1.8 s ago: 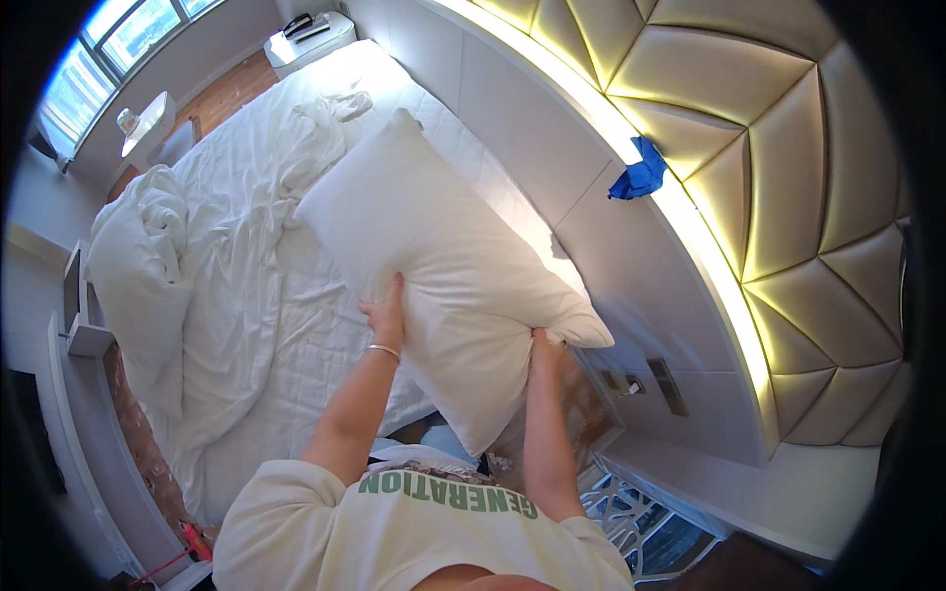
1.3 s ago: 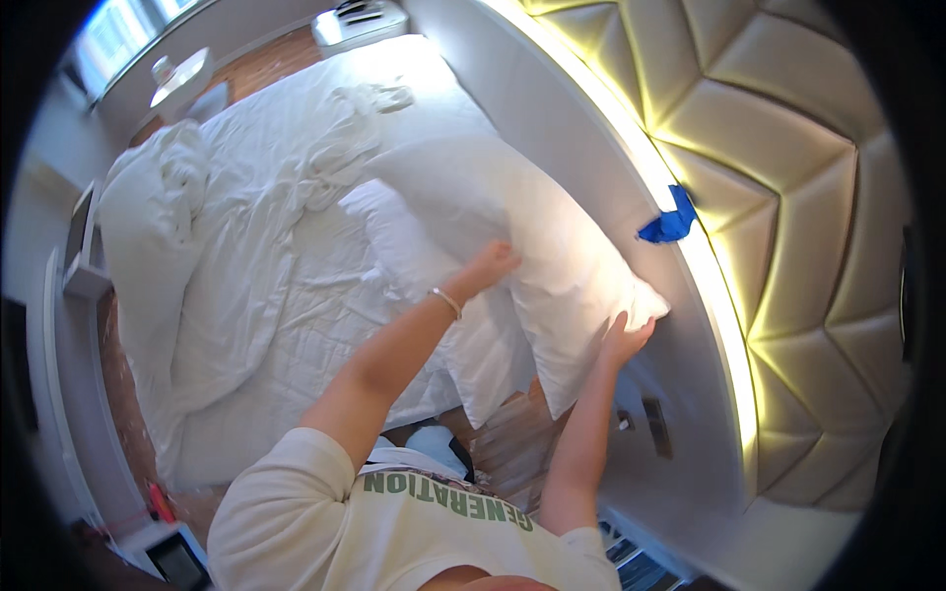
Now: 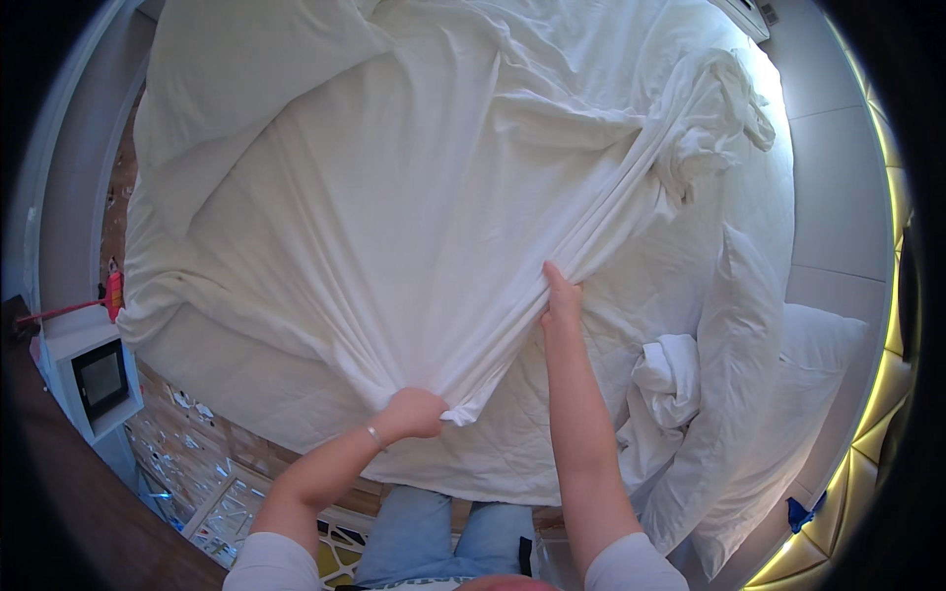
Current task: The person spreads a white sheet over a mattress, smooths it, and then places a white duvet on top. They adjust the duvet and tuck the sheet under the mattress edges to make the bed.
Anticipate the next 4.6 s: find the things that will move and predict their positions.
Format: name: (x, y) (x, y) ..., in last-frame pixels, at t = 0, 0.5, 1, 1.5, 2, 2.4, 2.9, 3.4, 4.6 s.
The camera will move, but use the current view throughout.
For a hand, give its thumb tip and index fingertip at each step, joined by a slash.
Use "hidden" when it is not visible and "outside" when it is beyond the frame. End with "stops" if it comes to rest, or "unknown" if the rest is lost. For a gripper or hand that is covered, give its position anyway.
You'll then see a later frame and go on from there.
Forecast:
white bed sheet: (429, 207) (424, 237) (341, 310) (355, 357) (264, 383) (163, 368) (159, 341) (219, 357) (341, 351)
left hand: (436, 419)/(436, 416) (437, 457)/(435, 453) (404, 422)/(393, 408) (276, 368)/(286, 355) (236, 359)/(261, 334) (248, 416)/(260, 403) (222, 327)/(239, 308) (223, 440)/(235, 429) (369, 461)/(385, 458)
right hand: (553, 266)/(560, 261) (574, 383)/(591, 378) (500, 406)/(528, 386) (434, 447)/(429, 437) (480, 449)/(480, 439) (297, 436)/(285, 413) (332, 417)/(340, 407) (361, 437)/(352, 416) (478, 435)/(476, 419)

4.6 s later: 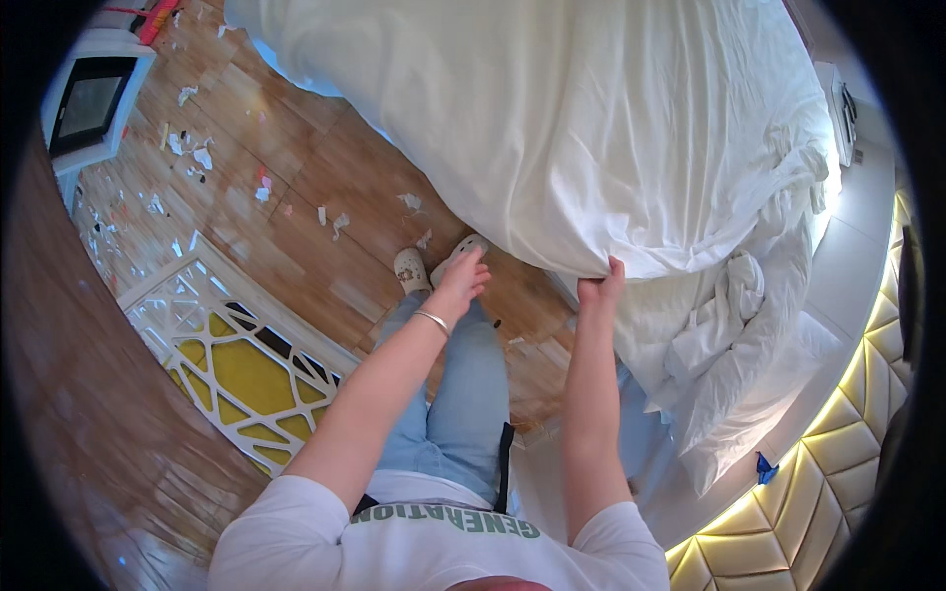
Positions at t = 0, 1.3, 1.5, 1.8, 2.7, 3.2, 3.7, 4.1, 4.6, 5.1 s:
white bed sheet: (591, 103) (620, 169) (604, 174) (615, 160) (577, 99) (499, 33) (481, 4) outside outside outside
left hand: (476, 245)/(480, 254) (499, 301)/(503, 294) (516, 324)/(513, 321) (525, 325)/(510, 315) (474, 233)/(471, 229) (392, 171)/(395, 169) (375, 137)/(379, 140) (320, 74)/(319, 81) (267, 10)/(268, 29) (198, 18)/(202, 24)
right hand: (611, 257)/(603, 246) (634, 338)/(620, 327) (621, 371)/(615, 372) (610, 362)/(617, 362) (487, 212)/(497, 179) (407, 130)/(394, 116) (428, 187)/(427, 185) (378, 149)/(375, 141) (273, 13)/(288, 9) (227, 8)/(237, 5)

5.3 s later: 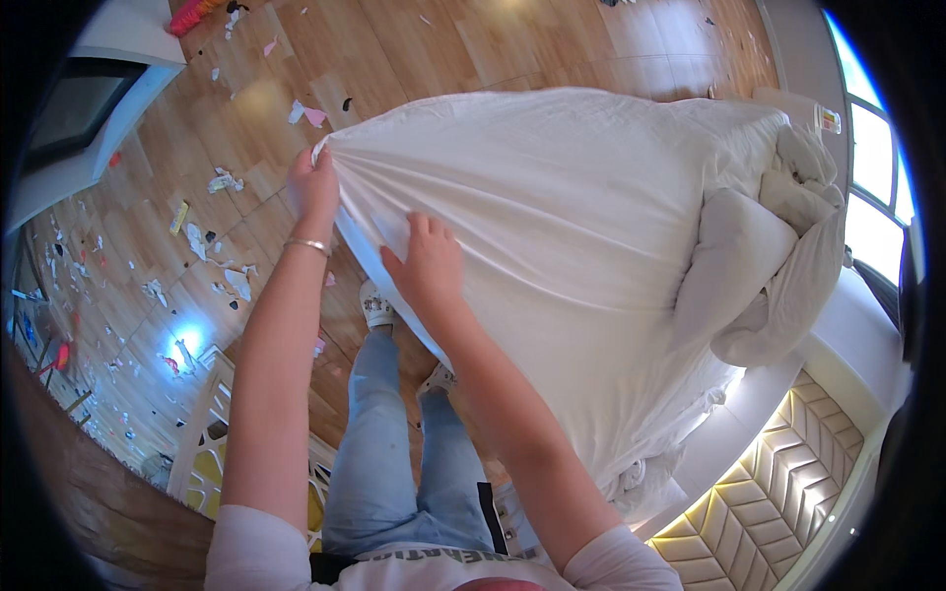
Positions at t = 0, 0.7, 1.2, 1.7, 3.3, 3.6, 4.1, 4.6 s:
white bed sheet: (576, 259) (599, 284) (588, 275) (605, 261) (580, 360) (575, 368) (591, 373) (605, 386)
left hand: (327, 148)/(324, 154) (388, 251)/(391, 266) (412, 238)/(407, 255) (440, 254)/(433, 265) (500, 432)/(509, 429) (489, 434)/(493, 432) (523, 455)/(523, 450) (559, 473)/(563, 467)
right hand: (395, 252)/(414, 225) (419, 289)/(419, 285) (491, 224)/(505, 204) (527, 175)/(526, 172) (535, 444)/(545, 440) (511, 454)/(516, 451) (498, 459)/(497, 457) (563, 473)/(562, 477)

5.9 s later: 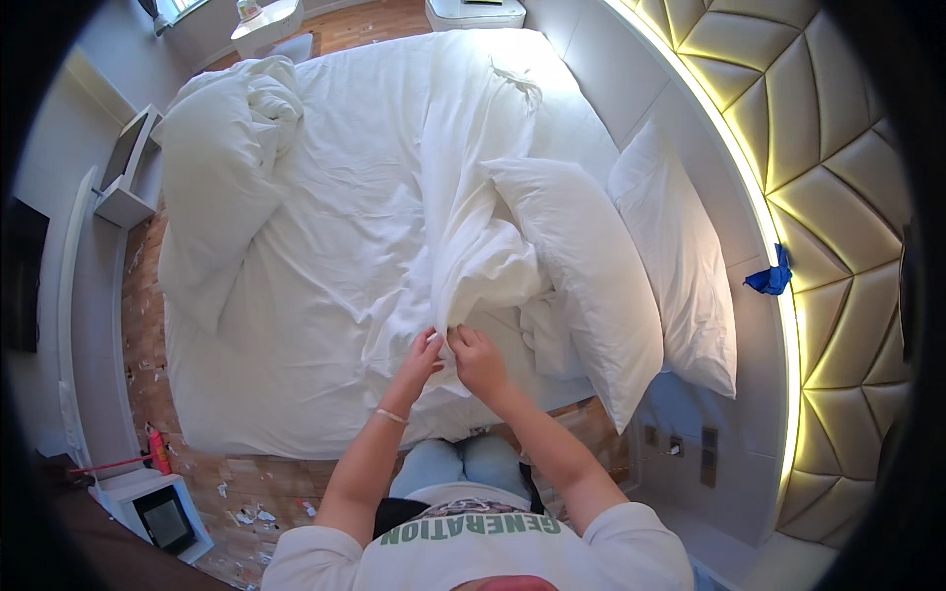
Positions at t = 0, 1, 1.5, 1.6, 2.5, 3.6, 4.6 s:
white pillow: (680, 259) (680, 259) (680, 259) (680, 259) (680, 259) (630, 271) (220, 285)
white pillow: (584, 273) (584, 262) (613, 266) (579, 262) (248, 391) stops
left hand: (441, 338)/(439, 332) (581, 349)/(583, 349) (569, 305)/(568, 301) (546, 293)/(559, 288) (290, 390)/(297, 388) (591, 340)/(578, 351) (249, 329)/(266, 323)
right hand: (463, 351)/(454, 331) (602, 331)/(608, 319) (652, 276)/(659, 267) (627, 297)/(629, 280) (350, 437)/(344, 427) (647, 327)/(647, 322) (272, 349)/(266, 346)

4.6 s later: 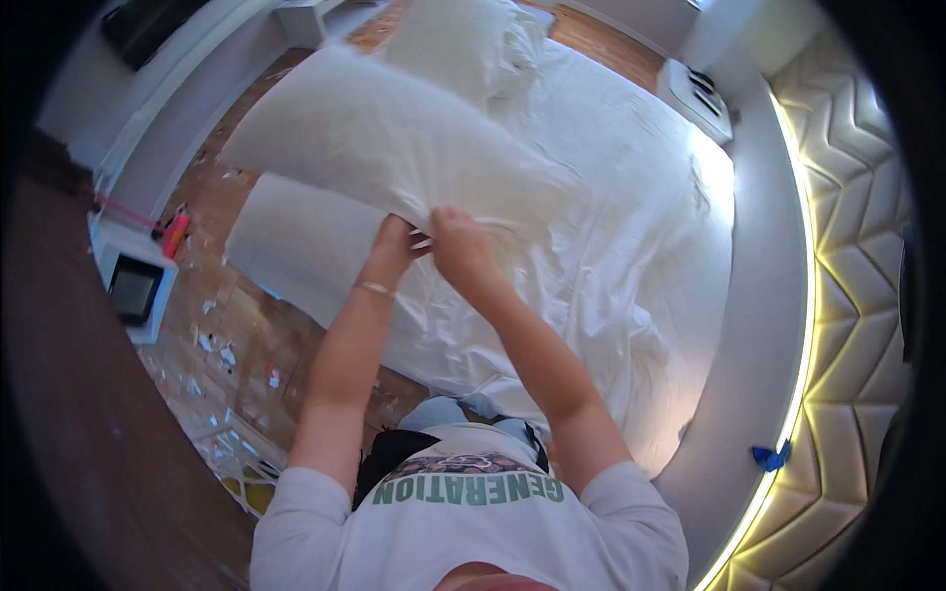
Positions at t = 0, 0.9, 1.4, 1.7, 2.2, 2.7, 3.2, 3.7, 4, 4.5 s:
white pillow: (399, 148) (439, 176) stops
white bed sheet: (562, 244) (562, 244) (547, 251) (537, 246) (565, 211) (565, 211) (565, 211) (563, 246) (572, 269) (597, 280)
crumpled white linen: (666, 364) (666, 364) (642, 360) (631, 359) (700, 308) (394, 92) (345, 184) stops
left hand: (414, 201)/(426, 208) (585, 382)/(562, 370) (532, 358)/(534, 364) (536, 351)/(529, 352) (636, 359)/(638, 365) (364, 181)/(352, 175) (531, 309)/(524, 309) (549, 362)/(534, 353) (511, 360)/(506, 357) (567, 394)/(568, 395)
right hand: (440, 232)/(438, 225) (610, 401)/(638, 388) (600, 378)/(623, 353) (610, 378)/(613, 372) (674, 382)/(681, 363) (423, 170)/(438, 151) (541, 336)/(549, 333) (564, 377)/(574, 372) (539, 422)/(535, 415) (585, 325)/(575, 320)

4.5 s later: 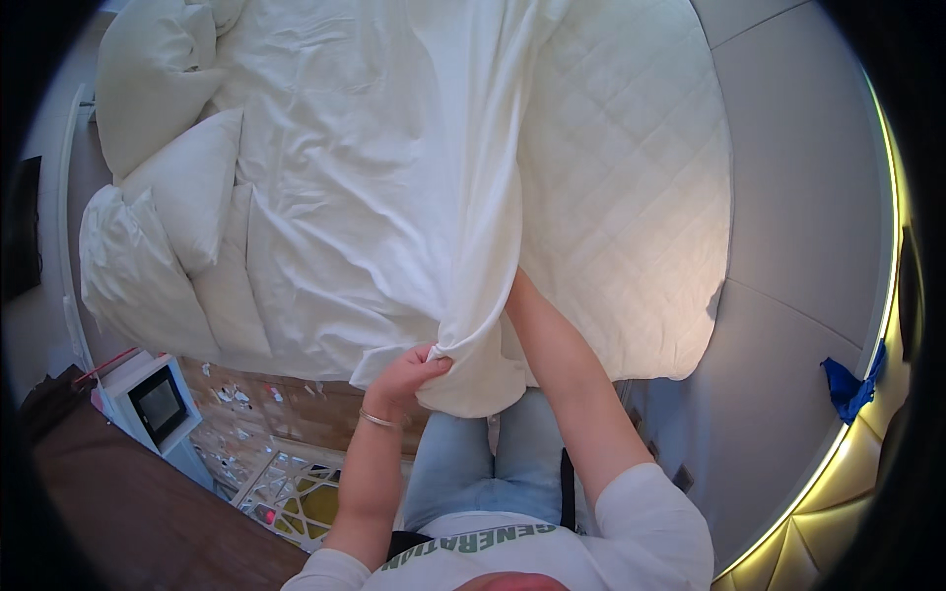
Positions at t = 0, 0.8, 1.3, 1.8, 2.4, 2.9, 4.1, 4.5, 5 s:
white bed sheet: (377, 177) (511, 196) (608, 228) (573, 244) (477, 286) (430, 274) (550, 293) (582, 310) (596, 358)
left hand: (447, 360)/(461, 352) (598, 352)/(597, 328) (643, 355)/(633, 327) (615, 390)/(606, 373) (537, 402)/(539, 394) (518, 391)/(508, 386) (600, 372)/(610, 362) (638, 401)/(640, 386) (577, 416)/(589, 394)
right hand: (472, 216)/(456, 213) (655, 298)/(688, 296) (713, 357)/(716, 351) (636, 365)/(659, 339) (601, 374)/(599, 370) (566, 384)/(555, 374) (682, 373)/(682, 381) (680, 374)/(686, 368) (679, 372)/(661, 369)

